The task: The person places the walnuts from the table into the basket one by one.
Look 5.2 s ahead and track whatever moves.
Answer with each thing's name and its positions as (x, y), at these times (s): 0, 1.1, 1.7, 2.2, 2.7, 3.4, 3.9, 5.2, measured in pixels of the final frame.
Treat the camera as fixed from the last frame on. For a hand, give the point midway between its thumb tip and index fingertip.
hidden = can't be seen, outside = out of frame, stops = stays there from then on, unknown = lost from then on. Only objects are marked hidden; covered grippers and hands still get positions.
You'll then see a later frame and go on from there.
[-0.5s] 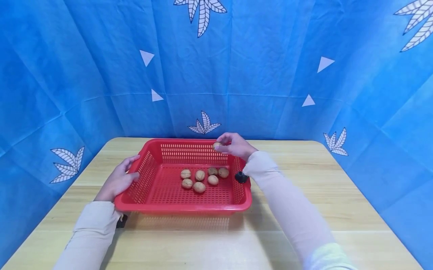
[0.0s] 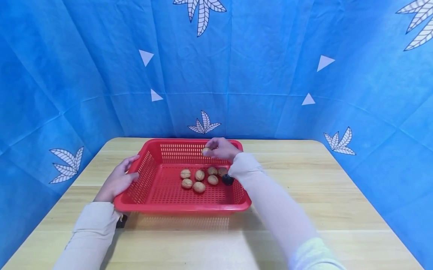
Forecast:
light brown walnut: (206, 151) (200, 165) stops
light brown walnut: hidden (250, 165) (250, 165) (250, 165) (250, 165) (250, 165) (250, 166) (248, 150)
right hand: (202, 152) (197, 160) (200, 151) (217, 140) (242, 142) (246, 160) (245, 166) (244, 148)

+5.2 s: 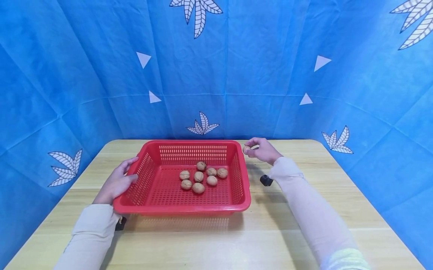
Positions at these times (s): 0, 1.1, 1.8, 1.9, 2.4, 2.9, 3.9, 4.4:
light brown walnut: (246, 150) (218, 145) (202, 150) (200, 151) (190, 155) (192, 162) (190, 168) (190, 168)
right hand: (242, 148) (213, 143) (196, 150) (194, 150) (184, 154) (186, 161) (192, 152) (233, 140)

